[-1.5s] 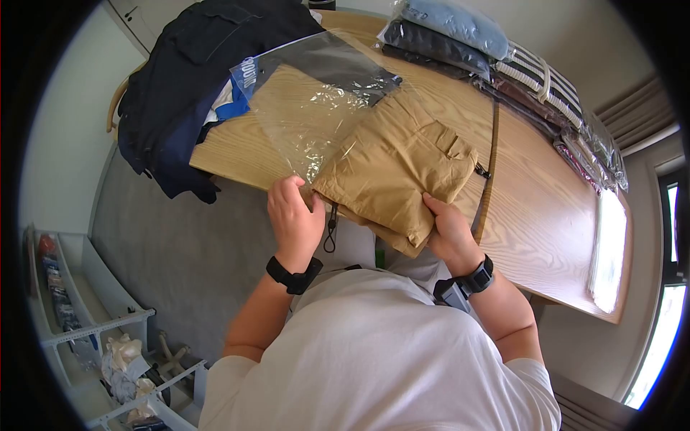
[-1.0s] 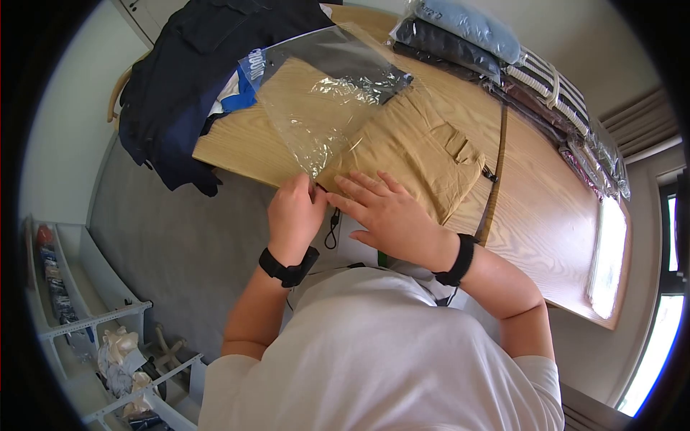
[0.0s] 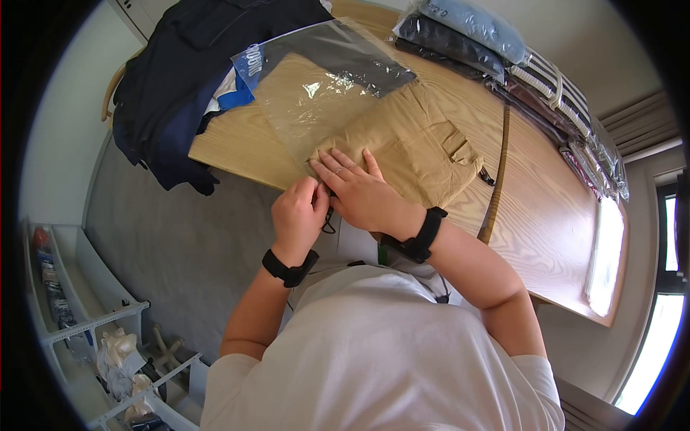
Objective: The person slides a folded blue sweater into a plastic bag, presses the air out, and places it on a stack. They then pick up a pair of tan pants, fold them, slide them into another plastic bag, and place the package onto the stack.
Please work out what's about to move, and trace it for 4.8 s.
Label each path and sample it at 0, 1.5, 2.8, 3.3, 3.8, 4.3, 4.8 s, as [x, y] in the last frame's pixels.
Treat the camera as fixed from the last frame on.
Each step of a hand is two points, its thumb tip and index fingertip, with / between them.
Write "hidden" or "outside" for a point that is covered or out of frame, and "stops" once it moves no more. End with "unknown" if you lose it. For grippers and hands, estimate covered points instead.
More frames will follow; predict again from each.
folded tan pants: [404, 149] [330, 109] [355, 112] [453, 147] stops
clear plastic bag: [323, 92] [310, 97] [371, 85] [479, 109] [446, 179] stops
left hand: [322, 187]/[315, 195] [310, 194]/[304, 200] [138, 71]/[119, 119] outside [333, 218]/[321, 234] [372, 165]/[354, 178] [366, 168]/[353, 176]
right hand: [334, 198]/[320, 164] [372, 158]/[356, 132] [585, 71]/[594, 101] [654, 116]/[654, 133] [526, 275]/[518, 284] [493, 207]/[498, 217] [499, 222]/[500, 229]

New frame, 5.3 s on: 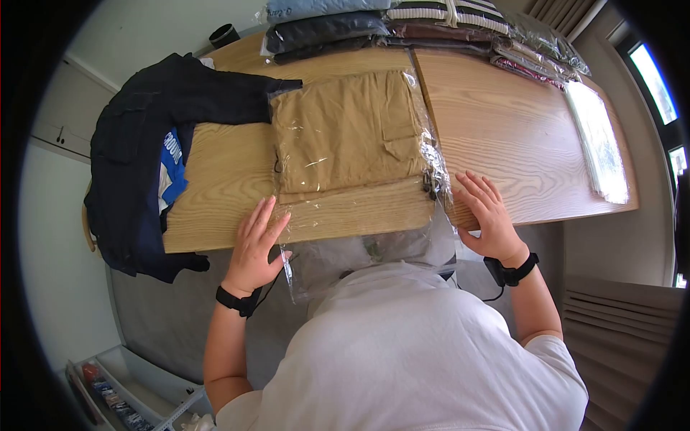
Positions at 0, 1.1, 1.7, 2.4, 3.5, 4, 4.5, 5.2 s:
folded tan pants: [347, 131] [317, 157] [317, 156] [322, 158] [316, 152] stops
clear plastic bag: [356, 167] [328, 189] [327, 171] [324, 161] [317, 154] [315, 155] stops
left hand: [283, 249]/[288, 213] [267, 250]/[269, 237] [253, 234]/[263, 234] [251, 199]/[260, 217] [314, 196]/[305, 150] [316, 197]/[308, 154] [312, 203]/[307, 156] unknown
right hand: [466, 222]/[454, 188] [422, 214]/[410, 202] [420, 201]/[411, 197] [410, 156]/[417, 177] [330, 173]/[325, 139] [331, 174]/[327, 140] [329, 171]/[327, 137] [325, 158]/[315, 131]

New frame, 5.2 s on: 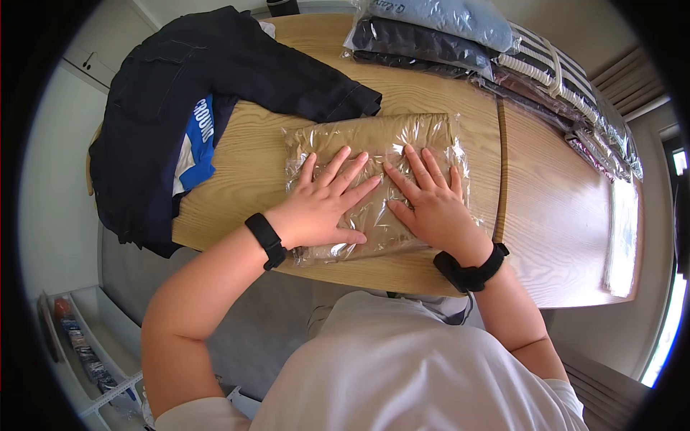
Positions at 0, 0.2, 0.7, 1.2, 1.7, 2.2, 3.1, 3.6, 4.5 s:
folded tan pants: [375, 183] [375, 184] [378, 184] [383, 180] [385, 186] [390, 194] [413, 294] [396, 220] [431, 207]
clear plastic bag: [375, 185] [375, 186] [378, 187] [382, 181] [385, 189] [393, 194] [418, 291] [399, 221] [432, 208]
right hand: [393, 203]/[391, 168] [393, 203]/[390, 167] [406, 211]/[407, 168] [414, 208]/[418, 168] [425, 212]/[425, 165] [471, 263]/[470, 233] [558, 233]/[548, 234] [483, 225]/[478, 216] [439, 307]/[419, 290]

